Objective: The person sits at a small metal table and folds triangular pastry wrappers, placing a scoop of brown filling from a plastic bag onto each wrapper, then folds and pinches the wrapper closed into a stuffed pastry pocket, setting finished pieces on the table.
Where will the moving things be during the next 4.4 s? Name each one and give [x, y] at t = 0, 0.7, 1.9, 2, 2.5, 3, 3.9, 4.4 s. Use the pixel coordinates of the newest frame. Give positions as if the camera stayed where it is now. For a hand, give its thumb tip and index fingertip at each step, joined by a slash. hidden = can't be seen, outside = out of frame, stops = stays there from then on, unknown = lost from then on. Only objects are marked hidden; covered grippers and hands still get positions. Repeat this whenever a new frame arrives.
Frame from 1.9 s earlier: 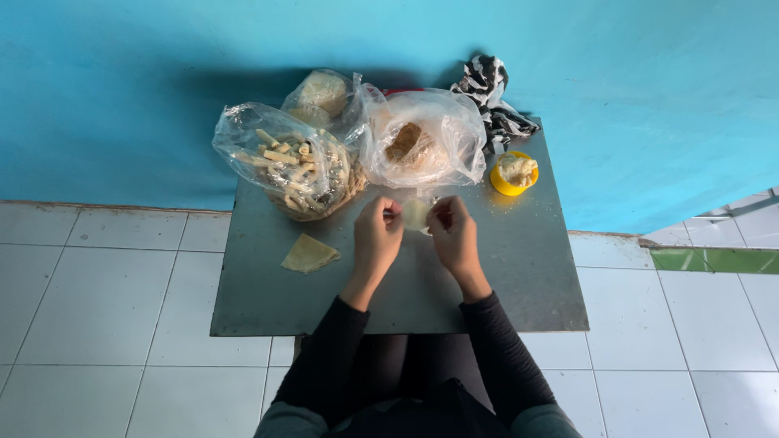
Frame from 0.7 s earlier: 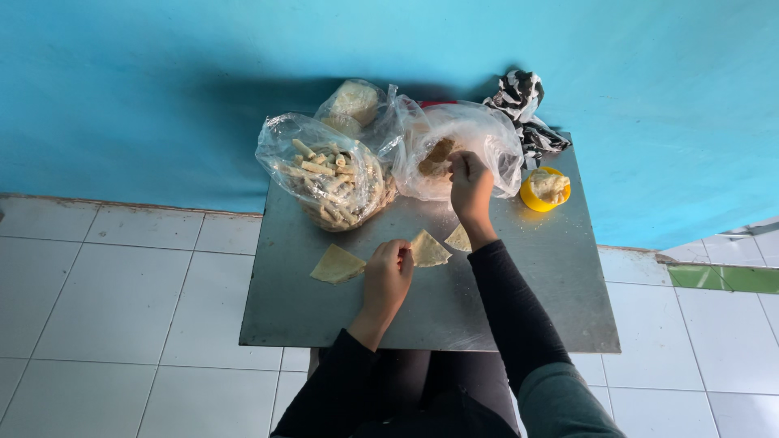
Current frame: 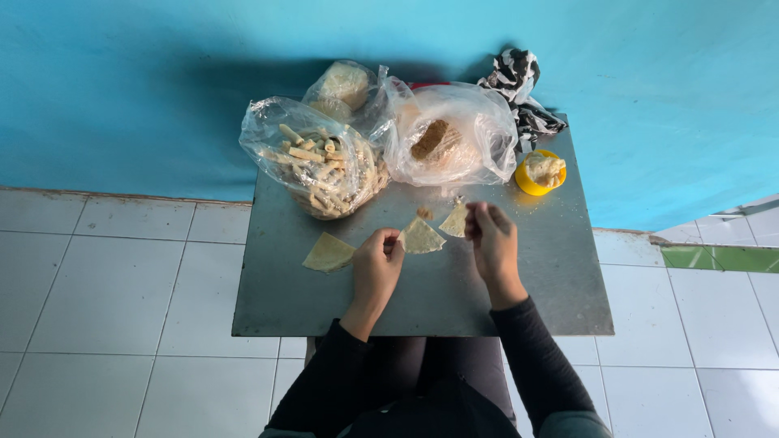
triangular pastry wrapper: [421, 237] [421, 235] [421, 233] [419, 233] [416, 231] [416, 234] [415, 221] [416, 216]
small clear plastic spoon: [446, 209] [435, 245] hidden hidden hidden hidden hidden hidden
left hand: [400, 241]/[395, 233] [402, 239]/[398, 231] [411, 241]/[413, 234] [411, 241]/[412, 236] [410, 246]/[412, 238] [413, 226]/[410, 222] [415, 220]/[406, 218] [409, 208]/[398, 206]
right hand: [482, 204]/[469, 205] [458, 248]/[450, 247] [437, 240]/[445, 237] [435, 240]/[443, 236] [420, 250]/[417, 235] [417, 229]/[424, 223] [421, 218]/[425, 213] [417, 205]/[426, 199]

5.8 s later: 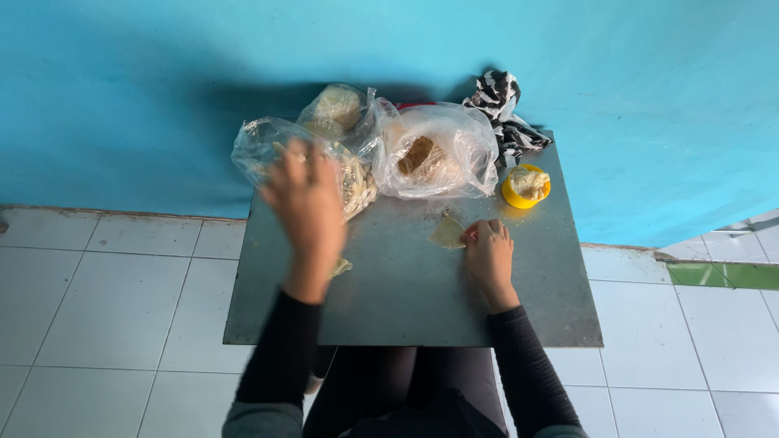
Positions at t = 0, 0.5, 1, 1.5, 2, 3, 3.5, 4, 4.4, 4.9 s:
triangular pastry wrapper: [447, 232] [452, 233] [450, 234] [420, 252] [407, 249] [410, 249] [415, 254] stops
small clear plastic spoon: hidden hidden hidden hidden hidden [462, 193] [448, 255] [443, 265] hidden hidden
left hand: [338, 179]/[323, 151] [436, 235]/[427, 230] [432, 230]/[426, 228] [408, 254]/[405, 250] [408, 253]/[406, 249] [408, 257]/[402, 248] [407, 253]/[400, 241] [406, 251]/[401, 241] [409, 251]/[408, 243] [416, 256]/[412, 245]
right hand: [466, 236]/[471, 232] [467, 232]/[470, 229] [465, 233]/[464, 227] [428, 197]/[424, 178] [431, 153]/[430, 148] [486, 183]/[474, 185] [467, 256]/[459, 254] [464, 274]/[455, 269] [487, 212]/[478, 209] [448, 243]/[452, 237]

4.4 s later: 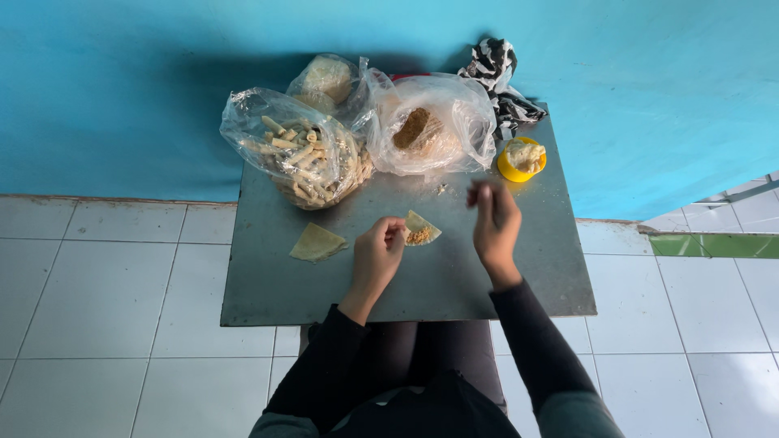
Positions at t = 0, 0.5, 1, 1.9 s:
right hand: [482, 187]/[472, 185] [443, 219]/[446, 214] [434, 233]/[437, 227] [441, 234]/[443, 230]

